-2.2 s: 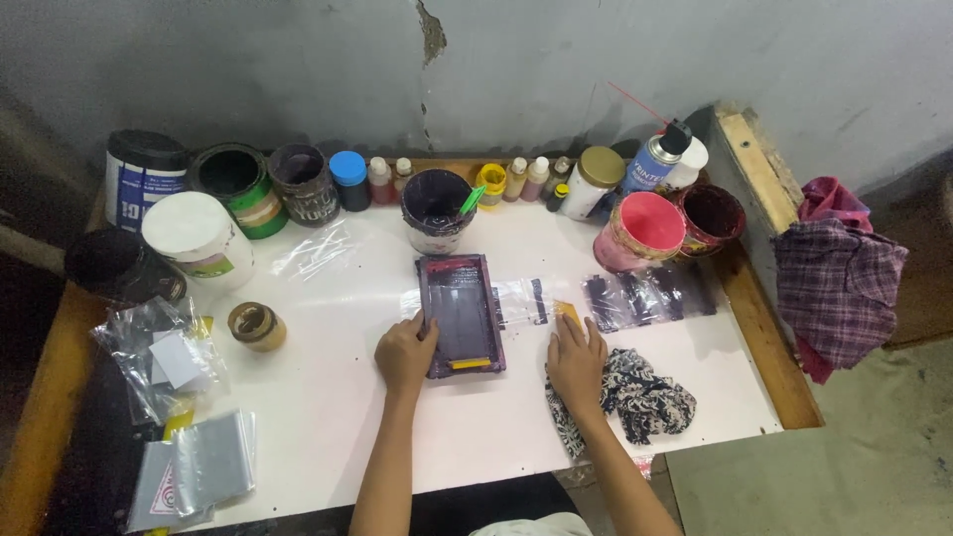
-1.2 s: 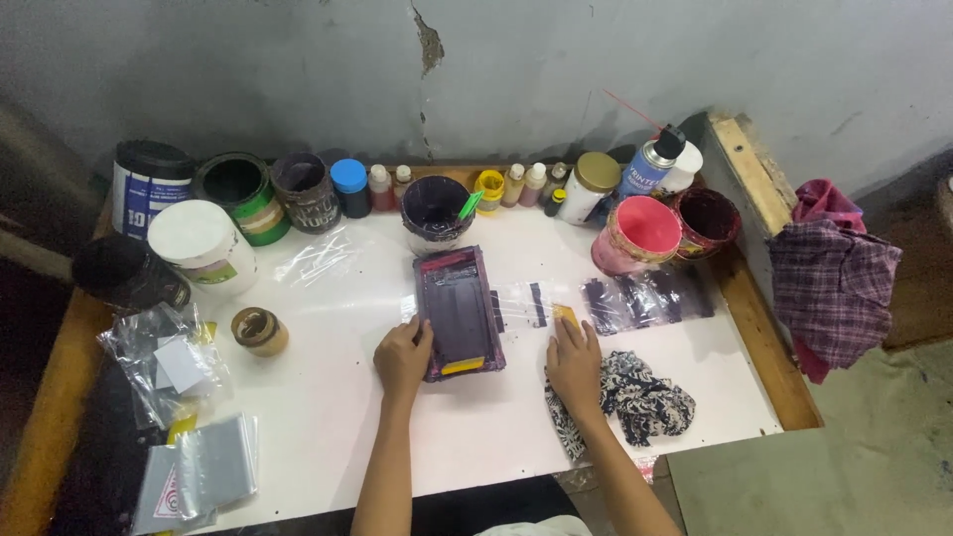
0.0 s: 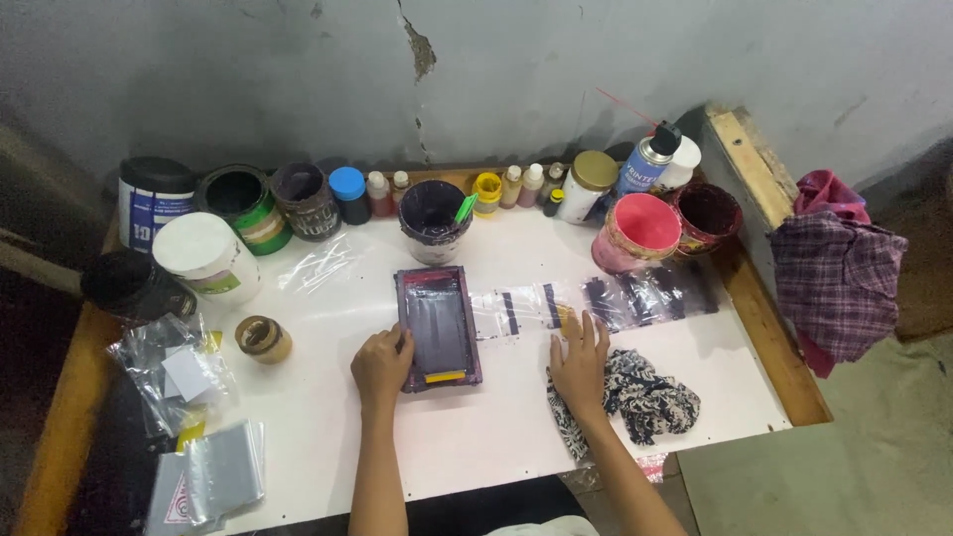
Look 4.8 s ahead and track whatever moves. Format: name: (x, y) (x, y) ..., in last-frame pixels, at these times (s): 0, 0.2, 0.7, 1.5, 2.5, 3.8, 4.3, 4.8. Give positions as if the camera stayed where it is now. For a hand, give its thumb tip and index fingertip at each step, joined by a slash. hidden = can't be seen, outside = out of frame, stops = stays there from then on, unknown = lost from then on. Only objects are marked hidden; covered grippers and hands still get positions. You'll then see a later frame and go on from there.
yellow squeegee: (445, 377) (445, 377) (445, 377) (424, 381) (400, 288) (392, 304) (407, 333) (390, 367)
left hand: (408, 335)/(400, 332) (408, 334)/(400, 333) (403, 336)/(396, 332) (459, 399)/(404, 318) (462, 383)/(401, 323) stops
right hand: (555, 337)/(570, 317) (555, 337)/(570, 317) (555, 339)/(570, 318) (454, 387)/(447, 364) (439, 294)/(437, 285) (447, 306)/(438, 304) (456, 337)/(450, 336) (452, 373)/(448, 370)

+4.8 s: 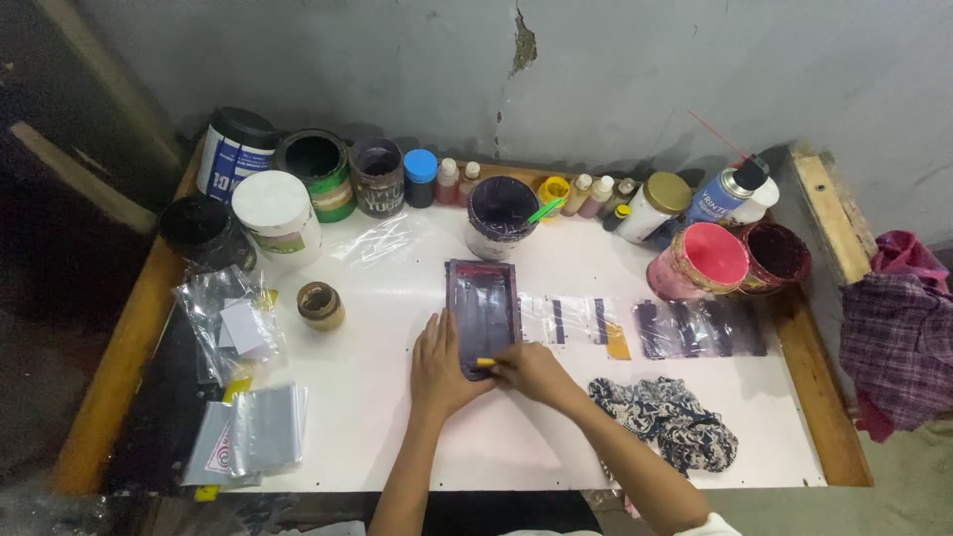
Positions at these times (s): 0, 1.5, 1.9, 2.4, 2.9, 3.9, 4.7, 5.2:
yellow squeegee: (488, 362) (480, 355) (472, 282) (472, 333) (485, 316) (485, 363) (489, 346) (474, 285)
left hand: (500, 385)/(453, 314) (504, 382)/(453, 313) (507, 381)/(451, 314) (502, 383)/(453, 312) (508, 382)/(452, 314) (501, 381)/(453, 313) (456, 316)/(453, 291) (454, 316)/(451, 290)
right hand: (497, 372)/(492, 368) (494, 359)/(485, 356) (477, 282)/(472, 278) (481, 343)/(471, 335) (498, 319)/(488, 319) (498, 375)/(489, 363) (498, 351)/(491, 351) (481, 285)/(474, 282)

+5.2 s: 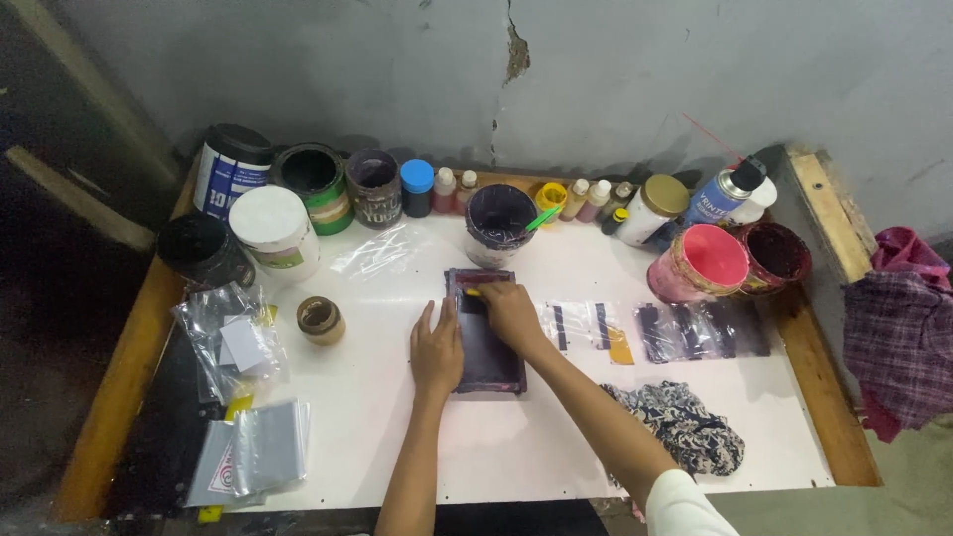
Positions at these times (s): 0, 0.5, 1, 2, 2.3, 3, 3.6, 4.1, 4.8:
yellow squeegee: (475, 292) (477, 352) (484, 292) (488, 373) (490, 367) (492, 318) (478, 332) (482, 306) (476, 350)
right hand: (481, 293)/(475, 289) (489, 360)/(477, 353) (494, 292)/(485, 288) (501, 380)/(496, 379) (499, 375)/(496, 377) (492, 323)/(489, 321) (489, 336)/(481, 332) (493, 310)/(485, 309) (490, 358)/(476, 349)

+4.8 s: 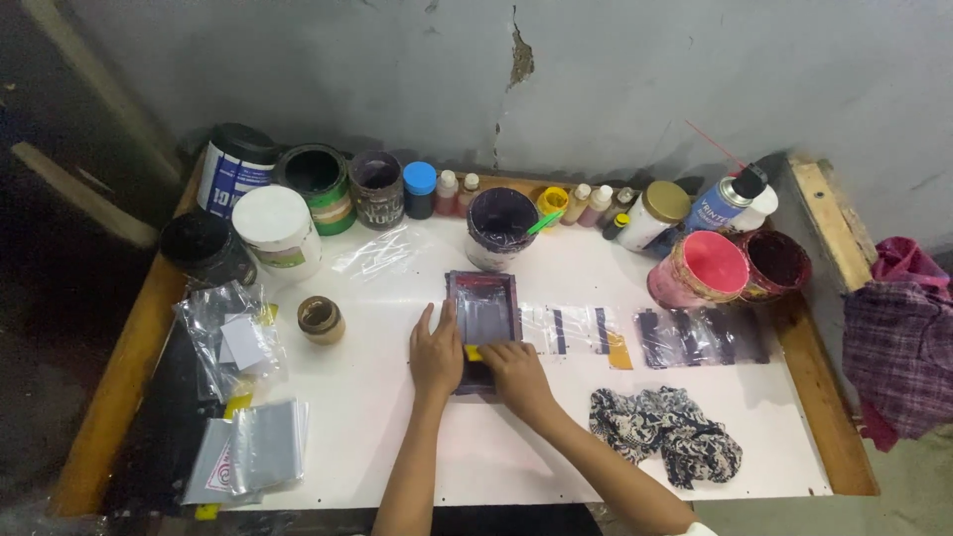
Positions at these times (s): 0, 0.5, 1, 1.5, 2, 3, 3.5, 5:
purple ink-stained screen printing frame: (484, 329) (483, 330) (486, 336) (486, 336) (486, 336) (482, 332) (479, 327) (351, 354)
yellow squeegee: (475, 353) (480, 382) stops
left hand: (453, 328)/(452, 301) (455, 327)/(450, 300) (544, 401)/(544, 398) (567, 421)/(567, 410) (556, 425)/(562, 422) (454, 349)/(445, 339) (449, 347)/(444, 341) (343, 398)/(325, 387)
right hand: (489, 361)/(475, 352) (491, 398)/(479, 374) (613, 374)/(583, 357) (623, 392)/(599, 381) (613, 386)/(582, 379) (619, 375)/(616, 351) (619, 377)/(616, 352) (456, 395)/(449, 366)

